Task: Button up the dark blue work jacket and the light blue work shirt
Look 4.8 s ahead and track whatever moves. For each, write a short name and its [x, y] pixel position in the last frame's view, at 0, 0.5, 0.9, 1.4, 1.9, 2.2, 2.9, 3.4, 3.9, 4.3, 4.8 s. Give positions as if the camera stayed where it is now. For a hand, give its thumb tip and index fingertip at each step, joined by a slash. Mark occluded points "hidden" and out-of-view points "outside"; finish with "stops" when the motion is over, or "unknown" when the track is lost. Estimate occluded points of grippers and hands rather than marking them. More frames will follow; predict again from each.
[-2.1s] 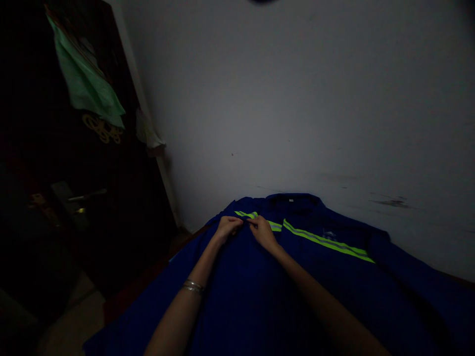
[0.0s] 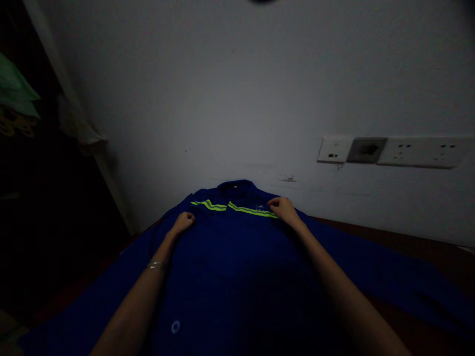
dark blue work jacket with reflective stripes: [218, 267] [218, 267] [218, 267] [217, 260] [221, 259] stops
left hand: [193, 220]/[195, 223] [223, 202]/[227, 202] [239, 217]/[241, 217] [242, 215]/[239, 220] stops
right hand: [272, 207]/[267, 204] [264, 215]/[259, 212] [260, 218]/[255, 216] [264, 214]/[257, 211] [261, 210]/[260, 212] [261, 214]/[261, 215] [259, 217]/[259, 219] [259, 219]/[258, 220] [256, 219]/[261, 220] [256, 219]/[260, 221] [257, 217]/[263, 218]

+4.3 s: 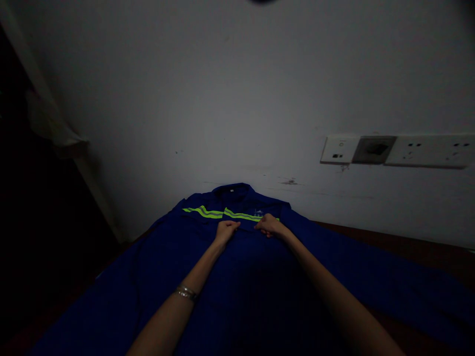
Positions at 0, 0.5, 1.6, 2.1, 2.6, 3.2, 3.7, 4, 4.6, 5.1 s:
left hand: [241, 222]/[238, 229] [240, 222]/[238, 228] [252, 226]/[253, 222] [256, 224]/[256, 221] [252, 221]/[255, 223] [249, 222]/[254, 224] [255, 227]/[258, 218] [254, 225]/[257, 223] [251, 223]/[253, 224] [250, 222]/[253, 221]
right hand: [255, 228]/[260, 230] [257, 225]/[264, 227] [259, 223]/[263, 224] [259, 221]/[264, 223] [258, 222]/[264, 224] [259, 223]/[261, 225] [260, 221]/[263, 223] [257, 220]/[261, 223] [258, 222]/[253, 220] [257, 220]/[254, 220]

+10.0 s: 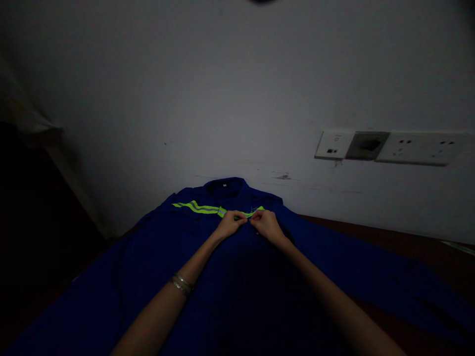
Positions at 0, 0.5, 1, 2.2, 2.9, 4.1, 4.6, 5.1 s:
right hand: [252, 221]/[250, 221] [247, 221]/[246, 216] [250, 220]/[247, 216] [250, 215]/[245, 212] [249, 215]/[248, 217] [252, 215]/[250, 217] [253, 216]/[250, 217] [256, 213]/[255, 213]

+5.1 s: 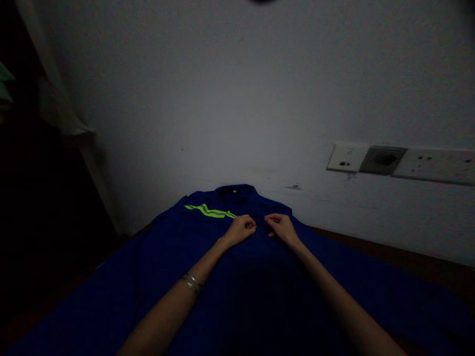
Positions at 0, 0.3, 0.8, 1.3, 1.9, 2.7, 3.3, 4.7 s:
dark blue work jacket with reflective stripes: [222, 272] [222, 272] [220, 272] [211, 280] [209, 282] [211, 280] [211, 280] [211, 284]
left hand: [254, 228]/[256, 229] [251, 229]/[250, 235] [249, 232]/[245, 240] [210, 235]/[212, 239] [216, 241]/[211, 247] [217, 241]/[213, 246] [214, 238]/[211, 244] [219, 248]/[210, 251]
right hand: [266, 220]/[264, 220] [268, 217]/[265, 217] [266, 214]/[262, 213] [250, 226]/[245, 225] [221, 244]/[218, 246] [217, 244]/[220, 246] [220, 242]/[221, 245] [219, 242]/[217, 243]

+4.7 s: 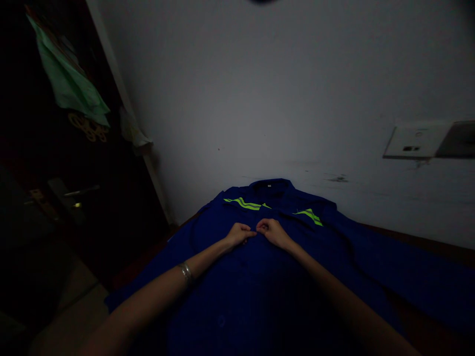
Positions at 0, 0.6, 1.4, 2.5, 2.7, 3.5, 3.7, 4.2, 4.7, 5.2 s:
left hand: [259, 234]/[251, 236] [258, 236]/[249, 236] [244, 228]/[250, 232] [240, 225]/[247, 232] [243, 227]/[249, 232] [255, 236]/[255, 233] stops

